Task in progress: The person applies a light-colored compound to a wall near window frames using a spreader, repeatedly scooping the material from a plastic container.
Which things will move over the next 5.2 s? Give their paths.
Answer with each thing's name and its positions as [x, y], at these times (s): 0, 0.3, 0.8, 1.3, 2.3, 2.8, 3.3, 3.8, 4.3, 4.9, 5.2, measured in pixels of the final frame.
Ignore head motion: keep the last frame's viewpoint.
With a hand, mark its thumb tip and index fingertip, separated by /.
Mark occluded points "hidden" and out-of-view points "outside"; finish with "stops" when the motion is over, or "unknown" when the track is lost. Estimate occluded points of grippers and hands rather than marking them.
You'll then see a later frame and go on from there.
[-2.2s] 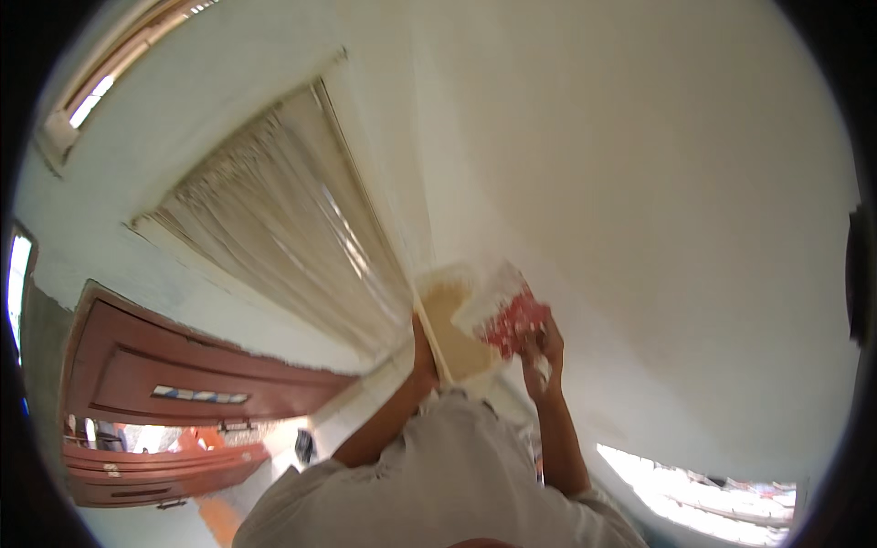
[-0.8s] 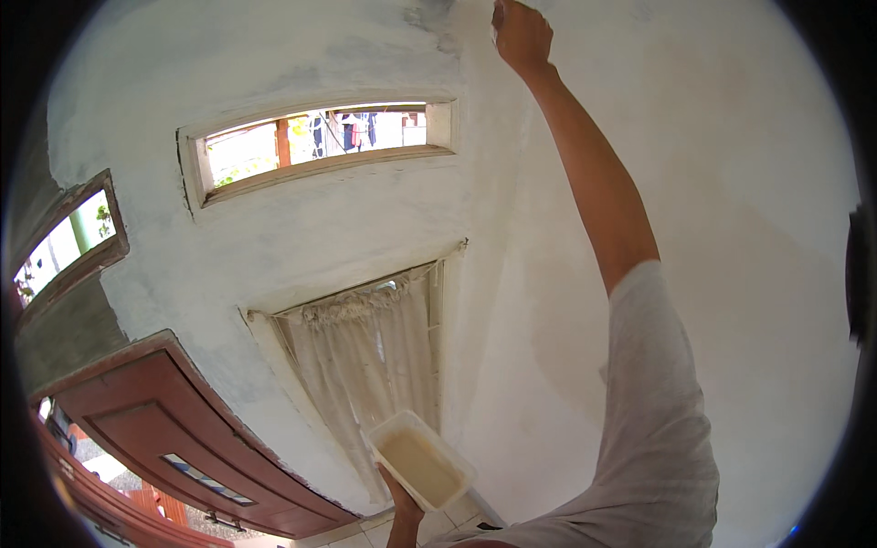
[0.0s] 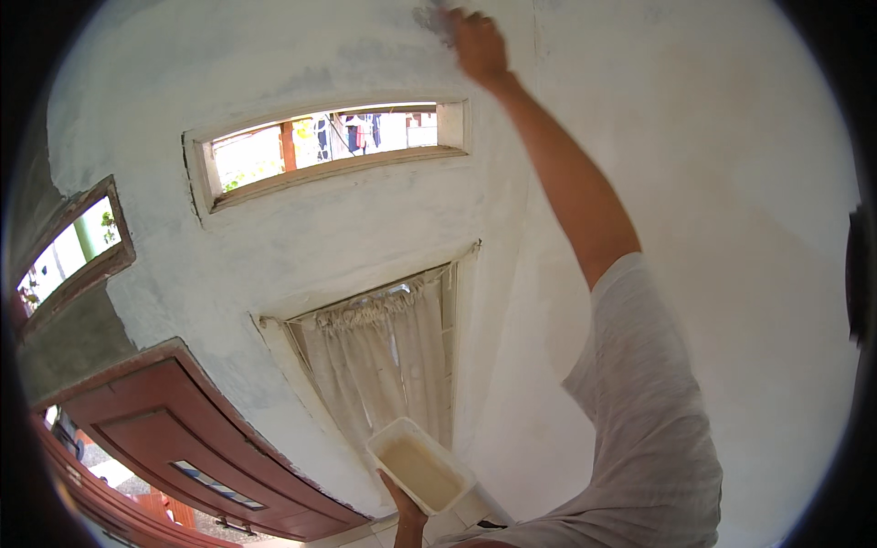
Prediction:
red plastic spreader: [441, 19] [375, 133] [454, 463] [490, 472] outside [453, 14] [282, 96] [258, 84] [425, 433] [488, 461] [499, 445]
rectangular plastic container of compound: [419, 467] [422, 462] [438, 487] [459, 485] [392, 480] [390, 477] [406, 480] [391, 482] [422, 480] [454, 483] [457, 469]
left hand: [378, 471]/[403, 451] [383, 464]/[405, 444] [392, 485]/[421, 467] [414, 479]/[445, 464] [358, 491]/[377, 468] [354, 488]/[374, 465] [363, 492]/[386, 471] [357, 496]/[375, 470] [378, 486]/[401, 467] [410, 477]/[440, 464] [430, 464]/[452, 453]
right hand: [459, 38]/[448, 13] [410, 157]/[388, 136] [469, 463]/[476, 458] [502, 468]/[503, 463] [386, 19]/[393, 10] [460, 10]/outside [309, 109]/[276, 97] [279, 105]/[270, 85] [438, 426]/[446, 426] [499, 454]/[502, 453] [516, 438]/[501, 437]

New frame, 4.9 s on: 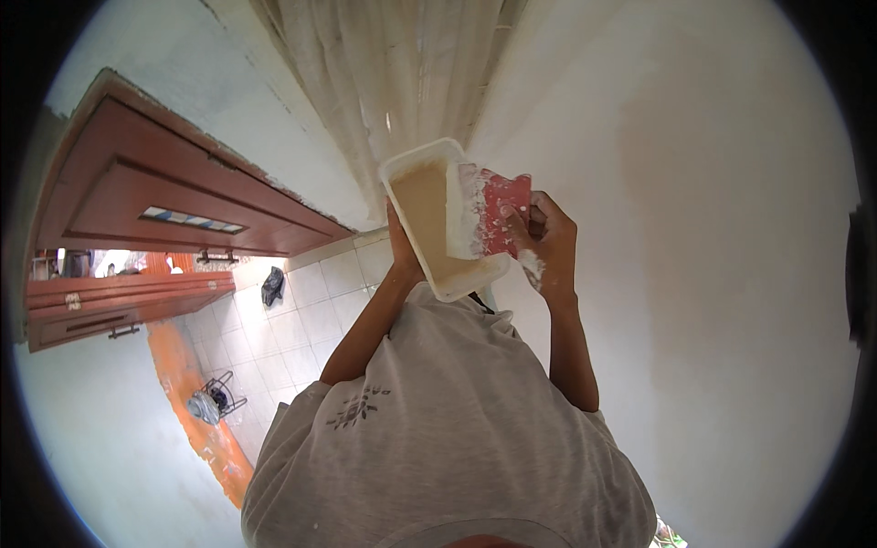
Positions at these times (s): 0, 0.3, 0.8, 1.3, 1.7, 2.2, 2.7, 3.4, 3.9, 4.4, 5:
red plastic spreader: [489, 211] [510, 194] hidden hidden hidden hidden hidden hidden hidden hidden [499, 115]
rectangular plastic container of compound: [438, 221] [447, 203] [398, 190] [384, 184] [389, 190] [397, 188] [378, 194] [381, 203] [386, 207] [399, 202] [416, 187]
left hand: [389, 201]/[430, 190] [417, 188]/[448, 181] [372, 165]/[405, 151] [347, 178]/[379, 160] [341, 191]/[373, 172] [345, 193]/[376, 169] [332, 198]/[361, 170] [332, 208]/[363, 181] [338, 207]/[371, 185] [346, 199]/[382, 178] [363, 176]/[400, 156]
right hand: [506, 207]/[510, 206] [536, 196]/[516, 184] unknown

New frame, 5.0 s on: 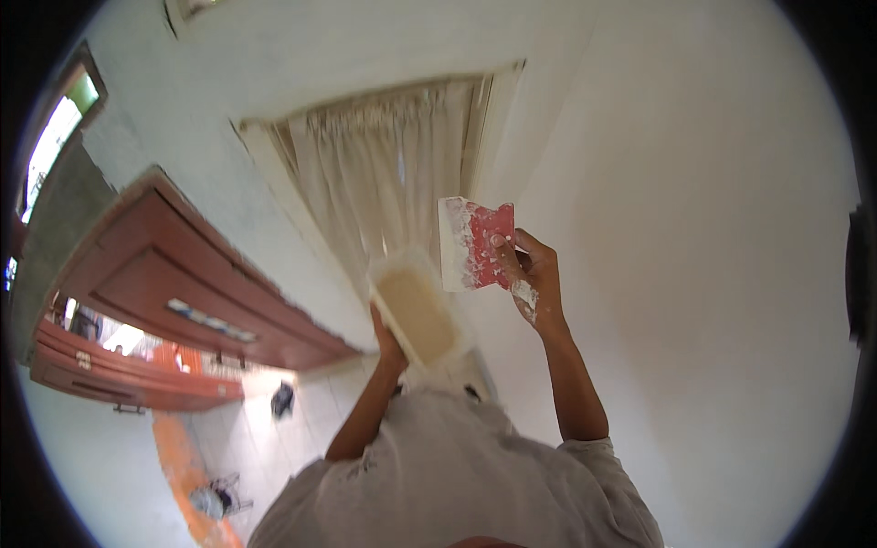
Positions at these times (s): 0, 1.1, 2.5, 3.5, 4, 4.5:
red plastic spreader: [477, 245] [488, 335] [522, 353] [528, 377] [518, 384] [512, 380]
rectangular plastic container of compound: [417, 311] [477, 341] [490, 366] [492, 377] [493, 379] [501, 382]
left hand: [371, 302]/[401, 284] [440, 317]/[470, 315] [461, 333]/[491, 331] [472, 346]/[500, 342] [464, 348]/[497, 348] [476, 349]/[506, 349]
right hand: [494, 240]/[492, 252] [485, 352]/[488, 340] [521, 370]/[528, 366] [528, 384]/[536, 389] [519, 391]/[524, 391] [509, 390]/[515, 384]

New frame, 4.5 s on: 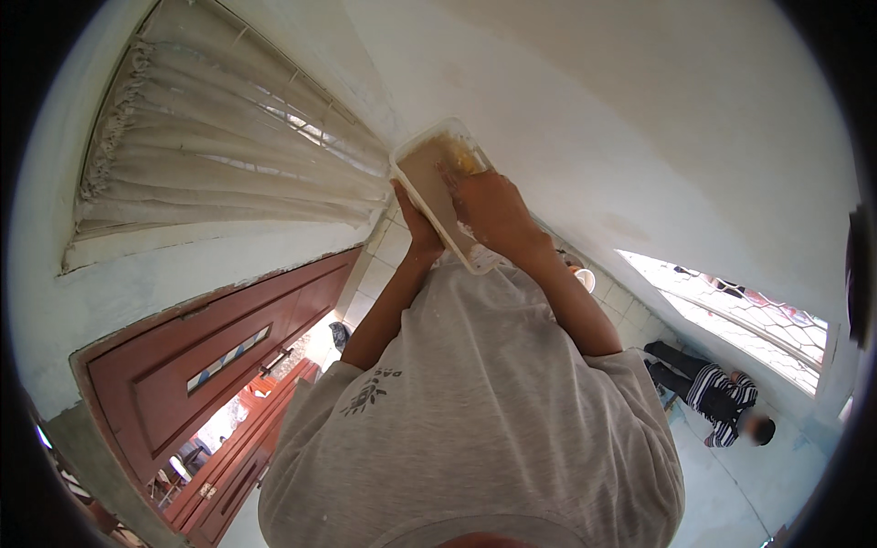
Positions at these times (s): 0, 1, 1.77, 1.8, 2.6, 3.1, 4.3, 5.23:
red plastic spreader: [452, 188] [477, 158] [452, 191] [450, 191] [424, 192] [408, 207] [484, 162] [469, 146]
rectangular plastic container of compound: [449, 195] [440, 179] [446, 174] [447, 174] [462, 162] hidden hidden [490, 202]
left hand: [394, 183]/[431, 156] [390, 162]/[429, 139] [383, 168]/[427, 149] [384, 167]/[428, 149] [409, 171]/[451, 165] unknown
right hand: [457, 202]/[459, 190] [486, 164]/[495, 168] [456, 203]/[452, 187] [455, 203]/[451, 187] [442, 224]/[443, 209] [430, 235]/[426, 223] [497, 177]/[502, 170] [467, 130]/[462, 115]

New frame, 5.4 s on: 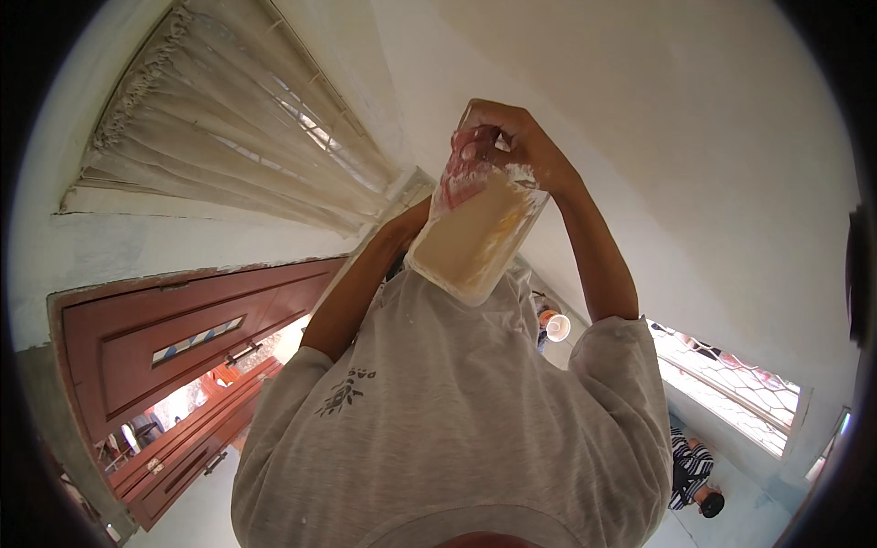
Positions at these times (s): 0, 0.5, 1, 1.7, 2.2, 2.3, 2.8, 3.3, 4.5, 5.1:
red plastic spreader: [466, 171] [462, 137] [492, 120] [454, 214] [460, 222] [460, 224] [462, 224] [465, 227] [464, 189] [446, 191]
rectangular plastic container of compound: [477, 232] [483, 227] [469, 229] [447, 229] [452, 232] [451, 233] [448, 232] [446, 231] [446, 205] [442, 203]
left hand: [472, 178]/[495, 183] [479, 174]/[503, 181] [443, 183]/[473, 182] [413, 190]/[451, 186] [403, 195]/[452, 196] [401, 197]/[450, 197] [398, 202]/[440, 202] [399, 200]/[438, 202] [394, 196]/[431, 176] [391, 198]/[424, 170]
right hand: [465, 150]/[468, 143] [474, 105]/[486, 118] [527, 114]/[515, 111] [476, 209]/[480, 203] [480, 211]/[480, 203] [479, 213]/[477, 205] [482, 209]/[477, 207] [482, 211]/[475, 207] [462, 193]/[473, 183] [450, 197]/[450, 179]

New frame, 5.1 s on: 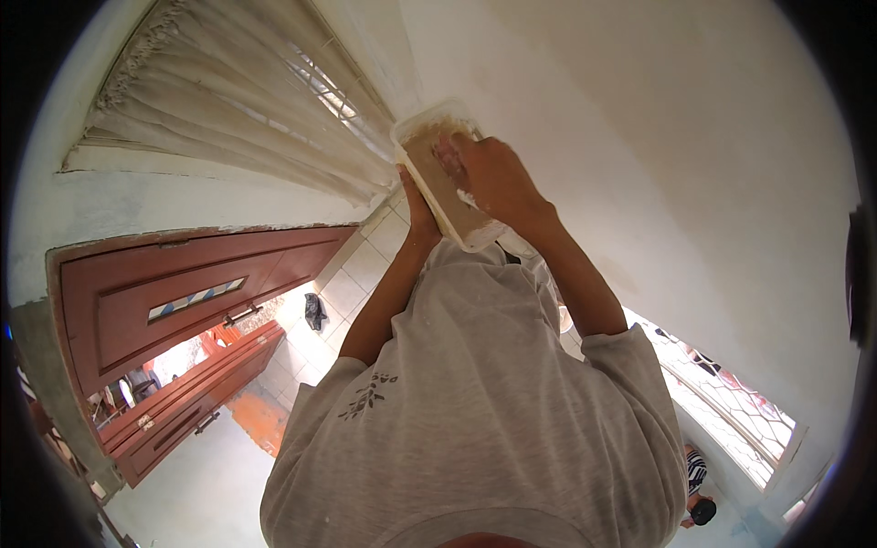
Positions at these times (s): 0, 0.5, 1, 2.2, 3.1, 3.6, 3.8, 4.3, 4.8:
red plastic spreader: [451, 162] [440, 174] [440, 172] [432, 174] [420, 168] [417, 163] [397, 167] [397, 161] [408, 148]
rectangular plastic container of compound: [448, 175] [446, 177] [439, 176] [437, 181] [409, 173] stops
left hand: [395, 166]/[433, 140] [392, 172]/[436, 151] [390, 172]/[428, 151] [381, 175]/[416, 149] [350, 167]/[407, 149] [351, 167]/[403, 148] [355, 164]/[401, 146] [348, 163]/[392, 140] [350, 165]/[393, 142]
right hand: [454, 169]/[457, 151] [447, 182]/[448, 167] [452, 189]/[451, 167] [438, 185]/[438, 166] [420, 173]/[432, 163] [418, 170]/[421, 144] [413, 184]/[411, 156] [408, 173]/[406, 152] [411, 169]/[410, 137]

